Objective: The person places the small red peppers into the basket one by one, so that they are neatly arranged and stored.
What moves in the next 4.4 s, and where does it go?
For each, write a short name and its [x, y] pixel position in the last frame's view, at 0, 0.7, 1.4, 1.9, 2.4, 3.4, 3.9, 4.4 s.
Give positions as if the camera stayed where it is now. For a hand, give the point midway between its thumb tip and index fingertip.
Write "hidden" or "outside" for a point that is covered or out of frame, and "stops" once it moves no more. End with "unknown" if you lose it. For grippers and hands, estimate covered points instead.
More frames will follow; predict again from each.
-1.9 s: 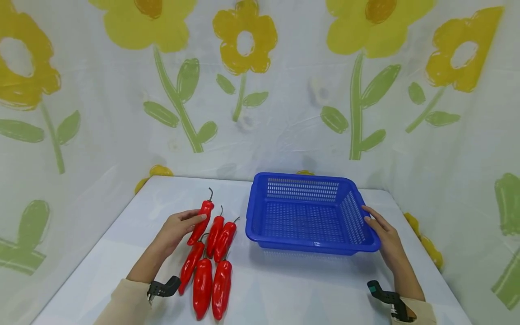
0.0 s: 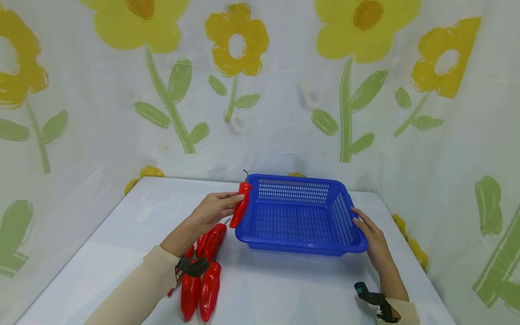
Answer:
small red pepper: [241, 204] [256, 203] [270, 203] [279, 203] [287, 203] [304, 209] [312, 211] [319, 208]
left hand: [238, 196] [255, 195] [268, 196] [278, 196] [286, 197] [303, 202] [312, 205] [319, 201]

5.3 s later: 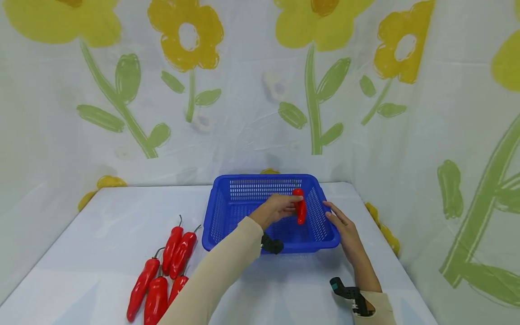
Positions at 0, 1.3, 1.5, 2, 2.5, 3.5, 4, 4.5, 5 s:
small red pepper: [300, 207] [304, 219] stops
left hand: [298, 200] [296, 210] [295, 205] [297, 198] [276, 201] [222, 206] [196, 206] [175, 209] [159, 214]

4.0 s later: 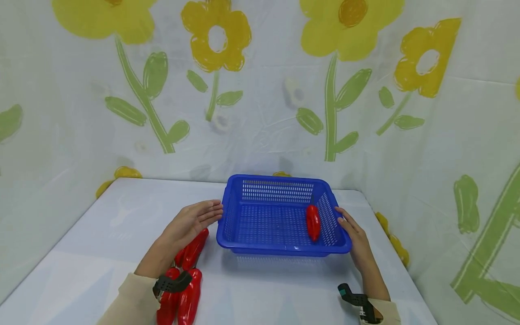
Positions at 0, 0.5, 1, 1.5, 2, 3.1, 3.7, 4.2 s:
left hand: [213, 203] [193, 204] [177, 208] [158, 225] [155, 238] [156, 255] stops

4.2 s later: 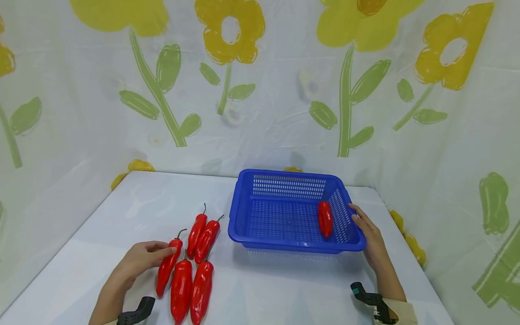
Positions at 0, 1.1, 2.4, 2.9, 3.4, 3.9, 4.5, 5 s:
small red pepper: [168, 265] [188, 225] [240, 205] [258, 203] [261, 203] [270, 203] [285, 200] [298, 200]
left hand: [169, 251] [182, 211] [235, 190] [250, 188] [256, 190] [265, 190] [281, 188] [295, 188]

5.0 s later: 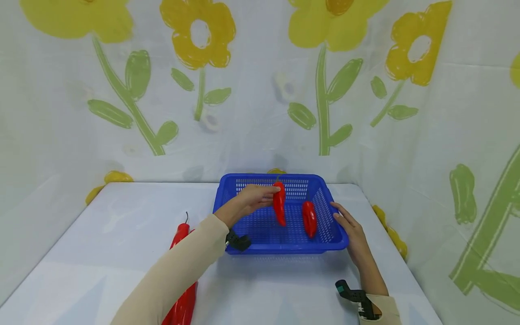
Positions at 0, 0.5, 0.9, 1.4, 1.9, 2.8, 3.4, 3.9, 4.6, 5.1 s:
small red pepper: [279, 203] [289, 208] [292, 210] [293, 216] [293, 221] [299, 223] stops
left hand: [276, 190] [287, 196] [288, 198] [290, 204] [290, 210] [292, 209] [281, 189] [265, 189] [233, 196] [204, 201]

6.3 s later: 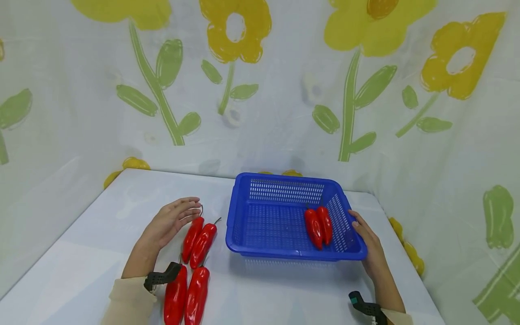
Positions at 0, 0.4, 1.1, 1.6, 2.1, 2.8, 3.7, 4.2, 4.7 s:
small red pepper: [192, 237] [192, 237] [192, 237] [191, 240] [193, 240] [191, 233] [203, 212] [212, 198] [241, 191]
left hand: [193, 202] [191, 208] [188, 225] [190, 233] [189, 233] [187, 228] [195, 204] [205, 191] [233, 183]

